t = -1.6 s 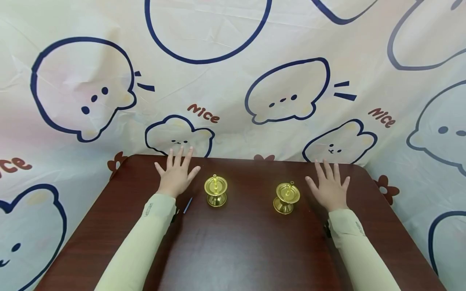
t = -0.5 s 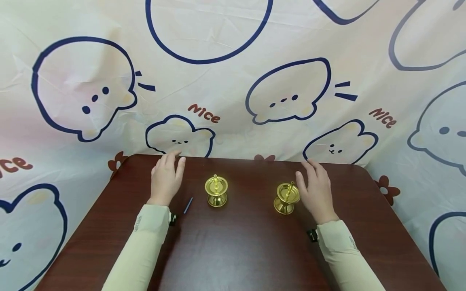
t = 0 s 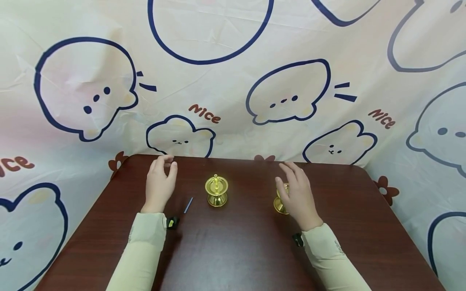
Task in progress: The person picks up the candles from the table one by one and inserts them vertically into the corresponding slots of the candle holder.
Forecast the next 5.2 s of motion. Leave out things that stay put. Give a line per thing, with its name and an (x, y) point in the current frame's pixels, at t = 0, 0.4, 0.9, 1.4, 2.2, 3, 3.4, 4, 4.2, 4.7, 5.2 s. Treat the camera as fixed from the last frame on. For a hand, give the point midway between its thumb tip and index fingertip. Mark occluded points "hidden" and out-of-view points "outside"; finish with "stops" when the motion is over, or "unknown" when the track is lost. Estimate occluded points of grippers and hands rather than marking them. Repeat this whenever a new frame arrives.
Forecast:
thin yellow candle: hidden hidden hidden (167, 200) (167, 200) (167, 199) (168, 199) (168, 196) (168, 195) (172, 195) (175, 193)
left hand: (169, 159) (166, 170) (161, 180) (160, 190) (161, 201) (162, 204) (161, 205) (162, 203) (161, 200) (167, 191) (170, 186)
right hand: (274, 172) (253, 179) (240, 183) (228, 188) (219, 195) (217, 195) unknown

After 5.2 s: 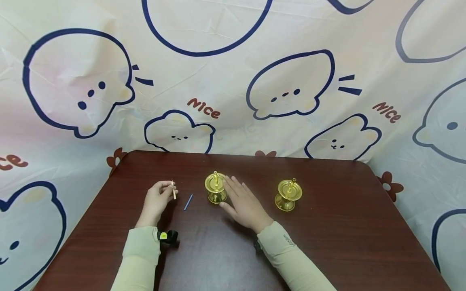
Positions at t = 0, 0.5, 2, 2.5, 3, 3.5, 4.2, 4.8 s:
thin yellow candle: (174, 191) (177, 188) (191, 176) (197, 173) (201, 170) (206, 166) (211, 166) (214, 166)
left hand: (169, 183) (172, 181) (187, 169) (192, 166) (197, 163) (202, 160) (206, 159) (209, 159)

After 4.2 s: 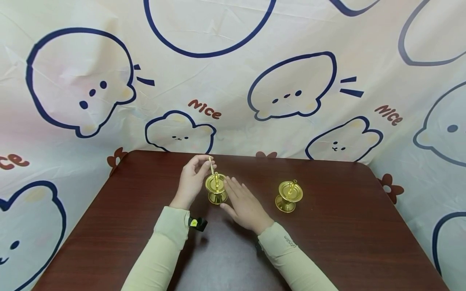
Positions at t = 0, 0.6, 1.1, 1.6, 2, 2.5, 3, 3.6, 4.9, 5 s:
left hand: (207, 160) (210, 160) (211, 161) (211, 163) (212, 165) (212, 165) (212, 165) (210, 165) (187, 172) (186, 174)

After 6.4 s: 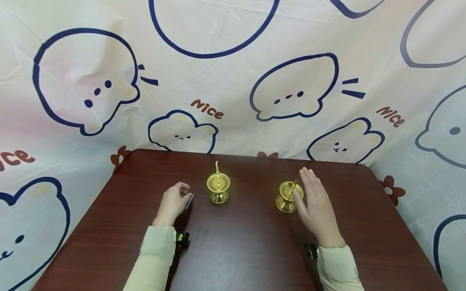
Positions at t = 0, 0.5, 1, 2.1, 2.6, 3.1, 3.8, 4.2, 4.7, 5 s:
thin blue candle: (190, 201) (190, 201) hidden (194, 195) (194, 195) (193, 195) (192, 196) (193, 197) (197, 199) (201, 199)
left hand: (185, 192) (188, 195) (188, 197) (188, 198) (187, 197) (187, 196) (189, 192) (190, 190) (194, 191) (199, 191)
right hand: (292, 182) (295, 187) (293, 192) (290, 196) stops

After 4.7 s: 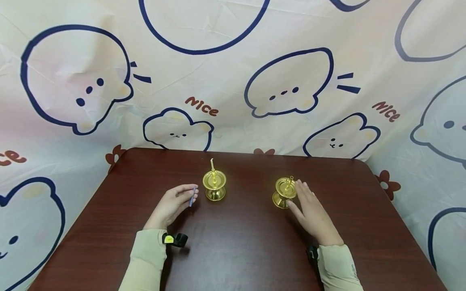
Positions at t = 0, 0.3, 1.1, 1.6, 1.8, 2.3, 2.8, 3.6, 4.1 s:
thin blue candle: (192, 197) (196, 198) (212, 196) (223, 199) (227, 199) (236, 195) (242, 187) (250, 180) (259, 180)
left hand: (190, 190) (194, 190) (209, 189) (222, 190) (225, 191) (234, 187) (240, 180) (247, 172) (256, 172)

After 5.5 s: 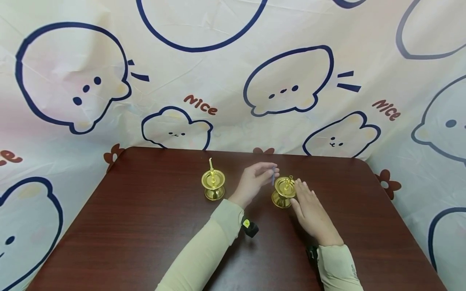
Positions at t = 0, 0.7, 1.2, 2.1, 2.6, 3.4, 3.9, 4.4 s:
thin blue candle: (273, 176) (280, 174) (285, 171) (291, 171) stops
left hand: (271, 168) (277, 166) (283, 165) (287, 164) (289, 169) stops

